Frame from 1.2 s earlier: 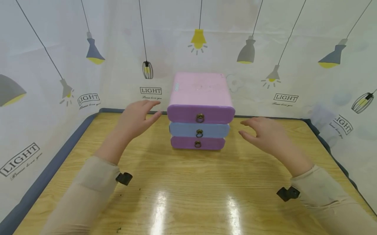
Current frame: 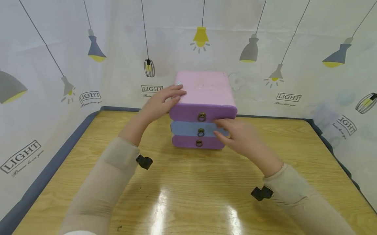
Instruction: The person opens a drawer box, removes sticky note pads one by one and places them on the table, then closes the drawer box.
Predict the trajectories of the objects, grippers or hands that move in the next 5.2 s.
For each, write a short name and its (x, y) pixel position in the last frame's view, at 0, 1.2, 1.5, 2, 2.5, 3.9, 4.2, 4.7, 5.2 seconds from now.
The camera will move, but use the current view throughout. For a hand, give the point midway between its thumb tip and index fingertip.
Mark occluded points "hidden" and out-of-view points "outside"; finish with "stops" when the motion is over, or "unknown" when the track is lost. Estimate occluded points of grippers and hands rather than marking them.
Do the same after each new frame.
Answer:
purple drawer with ring handle: (203, 113) (203, 113) (203, 113) (203, 113) (203, 114) (203, 122) (204, 125) (203, 131) (203, 136)
right hand: (213, 127) (201, 127) (202, 126) (201, 125) (200, 126) (201, 136) (202, 138) (202, 144) (202, 149)

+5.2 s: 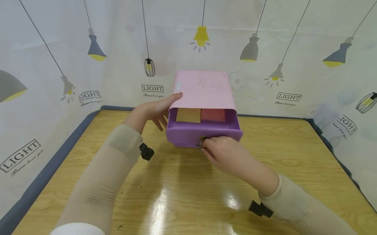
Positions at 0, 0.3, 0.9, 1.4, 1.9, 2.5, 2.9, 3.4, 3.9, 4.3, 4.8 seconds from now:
purple drawer with ring handle: (204, 136) (204, 137) (203, 143) stops
right hand: (203, 148) (202, 149) (202, 155) (202, 156) (201, 158) (206, 155) (218, 136) (223, 124) (221, 123) (220, 126) (221, 128)

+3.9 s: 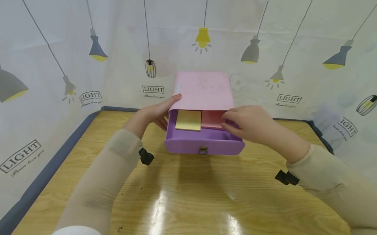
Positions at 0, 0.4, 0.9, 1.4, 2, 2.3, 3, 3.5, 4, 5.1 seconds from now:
pink sticky note pad: (213, 119) (213, 119) (213, 119) (213, 119) (211, 118) (210, 118) (210, 118) (211, 117) (211, 115) (243, 112)
right hand: (222, 124) (221, 127) (222, 129) (222, 128) (218, 125) (218, 125) (223, 125) (223, 122) (221, 116) (250, 108)

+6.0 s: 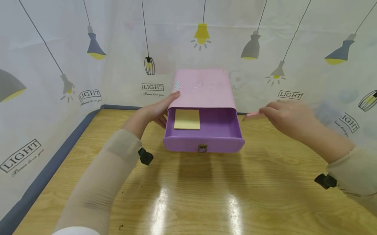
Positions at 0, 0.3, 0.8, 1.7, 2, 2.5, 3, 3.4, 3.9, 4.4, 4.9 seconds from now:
pink sticky note pad: (256, 116) (252, 128) (250, 132) (246, 131) (246, 130) (246, 129) (248, 128) (246, 133) stops
right hand: (259, 113) (254, 125) (250, 129) (246, 129) (245, 128) (248, 125) (251, 128) (251, 138) stops

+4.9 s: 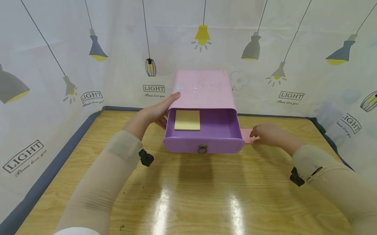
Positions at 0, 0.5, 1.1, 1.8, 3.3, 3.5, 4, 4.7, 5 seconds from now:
right hand: (250, 140) (251, 138) (250, 133) (243, 126) (216, 118) (214, 118) (205, 120) (198, 128) (199, 129)

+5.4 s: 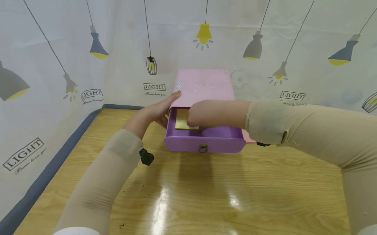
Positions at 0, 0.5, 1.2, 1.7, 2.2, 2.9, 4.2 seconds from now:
yellow sticky note pad: (187, 119) (187, 119) (187, 119) (187, 118) (189, 120) (200, 123) (231, 119)
right hand: (199, 127) (198, 127) (201, 126) (202, 125) (203, 122) (218, 114) (244, 117)

